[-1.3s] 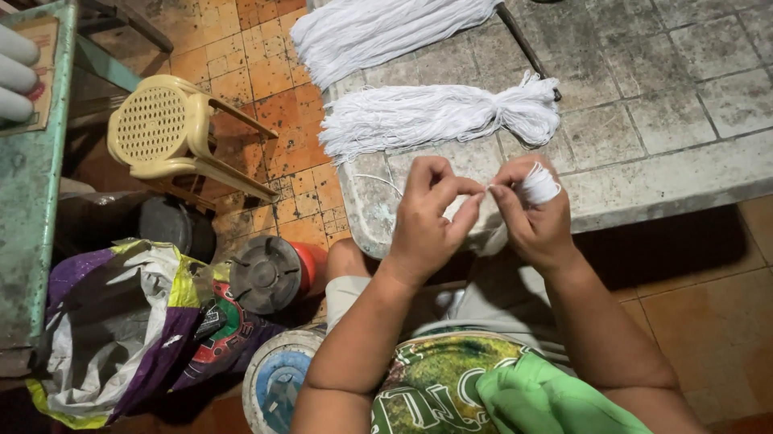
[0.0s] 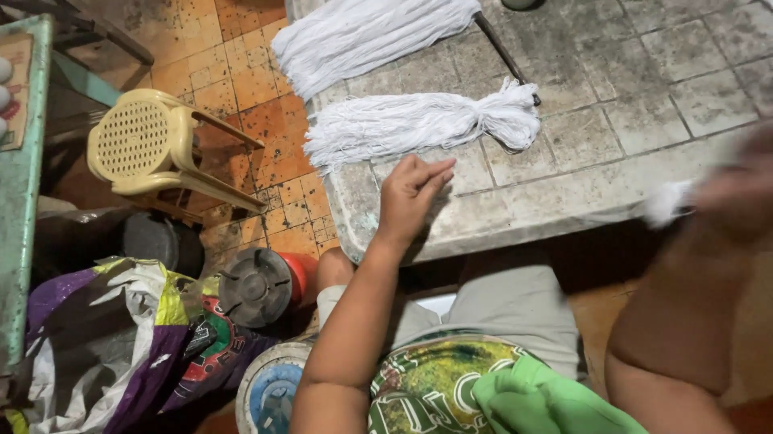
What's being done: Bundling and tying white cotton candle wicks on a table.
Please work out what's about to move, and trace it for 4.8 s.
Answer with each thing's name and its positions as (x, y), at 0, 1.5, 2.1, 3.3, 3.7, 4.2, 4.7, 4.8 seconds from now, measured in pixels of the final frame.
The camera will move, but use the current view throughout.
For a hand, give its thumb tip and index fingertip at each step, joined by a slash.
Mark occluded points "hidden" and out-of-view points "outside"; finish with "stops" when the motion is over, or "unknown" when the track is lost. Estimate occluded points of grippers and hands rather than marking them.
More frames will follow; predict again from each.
small bundle of looped white wicks: (670, 203) (677, 224) (590, 215) (613, 162) (612, 162) (628, 210) (554, 207) (533, 218)
single white wick strand: hidden hidden (488, 181) (465, 173) (466, 172) (495, 171) (455, 178) (424, 182)
left hand: (450, 175)/(449, 158) (507, 141)/(483, 107) (386, 190)/(390, 203) (351, 174)/(350, 182) (352, 175)/(349, 182) (351, 176)/(345, 179) (440, 180)/(453, 172) (486, 203)/(491, 180)
right hand: (687, 132)/(695, 127) (667, 168)/(682, 229) (593, 152)/(597, 158) (576, 161)/(583, 160) (572, 164)/(579, 162) (644, 166)/(664, 142) (497, 203)/(522, 165) (477, 210)/(499, 171)

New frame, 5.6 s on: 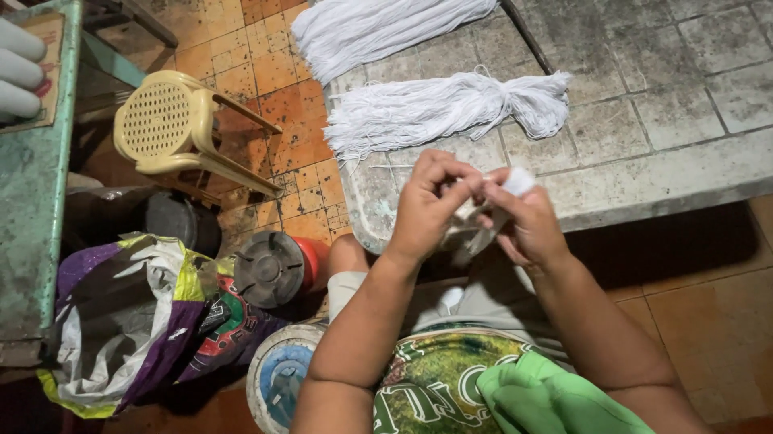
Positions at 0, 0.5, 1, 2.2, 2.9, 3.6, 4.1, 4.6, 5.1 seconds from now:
small bundle of looped white wicks: (507, 195) (543, 184) (543, 186) (644, 158) (606, 157) (606, 142) (709, 206) (621, 202) (636, 204)
single white wick strand: (465, 193) (485, 186) (488, 189) hidden hidden hidden hidden hidden hidden
single white wick strand: hidden hidden hidden hidden hidden (581, 93) (609, 147) (528, 143) (491, 165)
left hand: (480, 184)/(478, 175) (484, 189)/(481, 184) (487, 190)/(485, 180) (474, 138)/(479, 126) (488, 127)/(487, 107) (499, 130)/(499, 96) (504, 122)/(501, 97) (437, 153)/(444, 159) (374, 167)/(373, 168)
right hand: (483, 189)/(481, 187) (493, 180)/(500, 175) (530, 174)/(523, 187) (548, 119)/(556, 99) (578, 115)/(581, 104) (609, 101)/(611, 100) (743, 135)/(724, 157) (620, 128)/(616, 129) (614, 135)/(616, 140)

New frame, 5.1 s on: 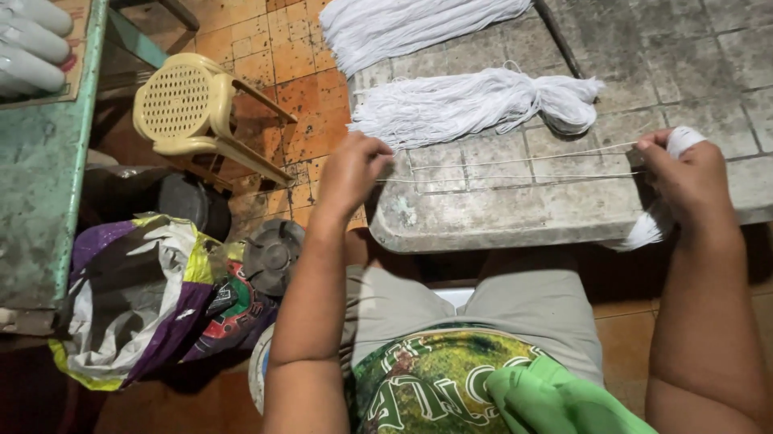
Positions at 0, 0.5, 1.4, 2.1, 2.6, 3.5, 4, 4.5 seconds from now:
small bundle of looped white wicks: (658, 215) (655, 221) (654, 222) (678, 216) (717, 158) (506, 234) (548, 178) (562, 180)
single white wick strand: (513, 166) (518, 169) (511, 182) (533, 178) (522, 189) (518, 205) (504, 168) (507, 166)
left hand: (395, 160)/(395, 161) (391, 165)/(387, 173) (388, 181)/(379, 190) (390, 192)/(374, 189) (399, 188)/(386, 163) (515, 198)/(513, 186) (501, 169)/(499, 161) (504, 169)/(500, 164)
right hand: (641, 144)/(642, 149) (649, 143)/(646, 131) (637, 145)/(634, 134) (707, 165)/(714, 123) (658, 143)/(712, 102) (501, 183)/(483, 186) (511, 165)/(513, 167) (506, 171)/(517, 158)

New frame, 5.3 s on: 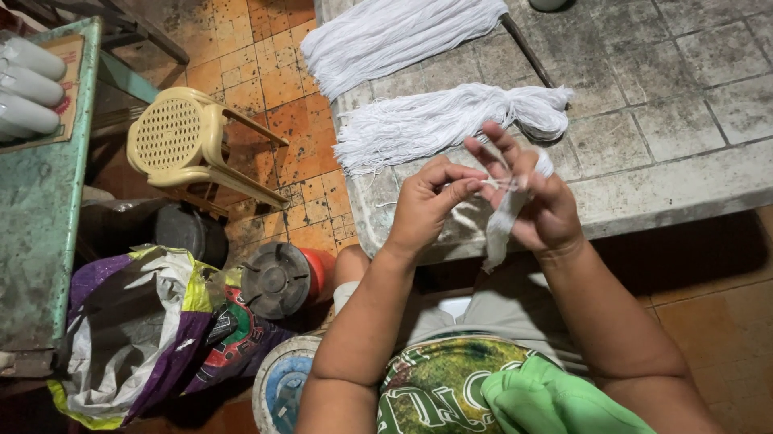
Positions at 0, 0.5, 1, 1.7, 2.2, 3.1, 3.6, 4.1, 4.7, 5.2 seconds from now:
small bundle of looped white wicks: (510, 205) (573, 167) (643, 161) (619, 160) (620, 168) (582, 187) (603, 184) (600, 184) (619, 185) (566, 181)
single white wick strand: hidden hidden hidden hidden hidden (505, 161) (499, 164) (502, 163) (536, 141) (405, 182)
left hand: (480, 182)/(482, 172) (519, 206)/(527, 206) (521, 110)/(525, 101) (512, 124)/(511, 118) (361, 73)/(365, 84) (420, 178)/(422, 174) (389, 204)/(389, 201) (394, 187)/(390, 190) (385, 172)/(376, 169) (476, 192)/(487, 171)
right hand: (514, 182)/(502, 178) (582, 131)/(640, 50) (575, 99)/(589, 85) (523, 131)/(528, 102) (524, 126)/(539, 110) (583, 152)/(590, 154) (622, 127)/(626, 135) (617, 128)/(629, 134) (709, 119)/(701, 118) (481, 203)/(484, 197)

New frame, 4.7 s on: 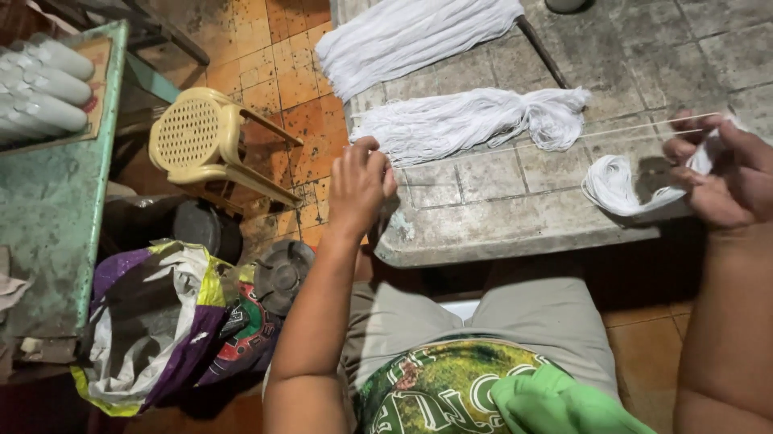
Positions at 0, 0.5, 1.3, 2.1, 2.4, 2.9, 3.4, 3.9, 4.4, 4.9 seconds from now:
small bundle of looped white wicks: (628, 190) (572, 185) (557, 200) (561, 196) (561, 193) (561, 204) (574, 154) (551, 167) (519, 163) (512, 168)
single white wick strand: (543, 145) (411, 184) (403, 189) (482, 189) (485, 190) hidden hidden hidden hidden hidden
left hand: (392, 174)/(383, 171) (480, 195)/(492, 174) (493, 217)/(493, 204) (474, 194)/(472, 187) (480, 194)/(478, 186) (488, 189)/(488, 183) (507, 184)/(515, 165) (517, 131)/(518, 121) (349, 118)/(338, 84) (438, 172)/(444, 182)
right hand: (722, 125)/(714, 124) (486, 206)/(489, 200) (481, 204)/(469, 206) (489, 193)/(494, 188) (503, 182)/(501, 190) (493, 245)/(485, 175) (684, 90)/(642, 40) (545, 146)/(556, 102) (542, 138)/(544, 97) (508, 177)/(518, 122)

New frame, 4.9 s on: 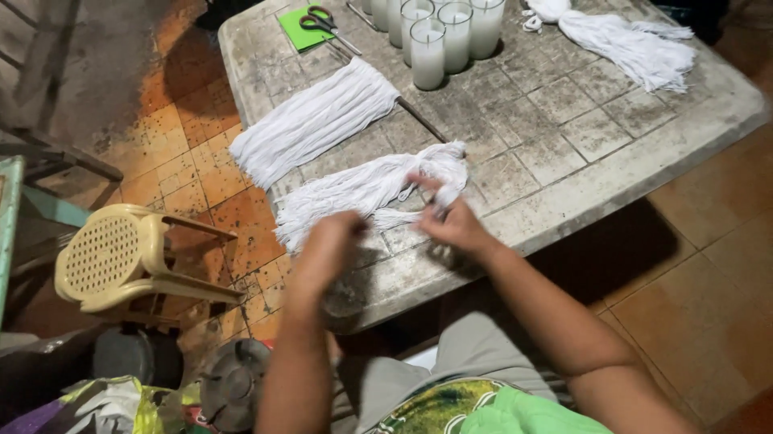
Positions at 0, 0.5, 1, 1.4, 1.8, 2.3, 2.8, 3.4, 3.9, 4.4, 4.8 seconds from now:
small bundle of looped white wicks: (417, 213) (423, 219) (467, 209) (468, 211) (473, 210) (479, 209) (477, 207) (535, 220) (467, 237) (468, 239) (450, 237)
single white wick strand: hidden (398, 236) (416, 217) (428, 204) (421, 201) (443, 195) (462, 189) (465, 216) (355, 245) (400, 243) (406, 249)
left hand: (354, 232)/(361, 239) (399, 225)/(399, 195) (334, 247)/(339, 246) (316, 251)/(318, 249) (314, 253)/(317, 248) (335, 244)/(329, 246) (350, 248)/(340, 248) (349, 246)/(344, 235) (403, 235)/(407, 211) (404, 252)/(404, 247) (411, 257)/(408, 251)
right hand: (416, 221)/(410, 176) (409, 234)/(406, 233) (499, 163)/(500, 164) (507, 158)/(508, 163) (528, 153)/(527, 157) (534, 153)/(533, 158) (536, 154)/(532, 156) (577, 151)/(576, 149) (408, 250)/(410, 238) (408, 244)/(406, 240) (407, 245)/(402, 250)

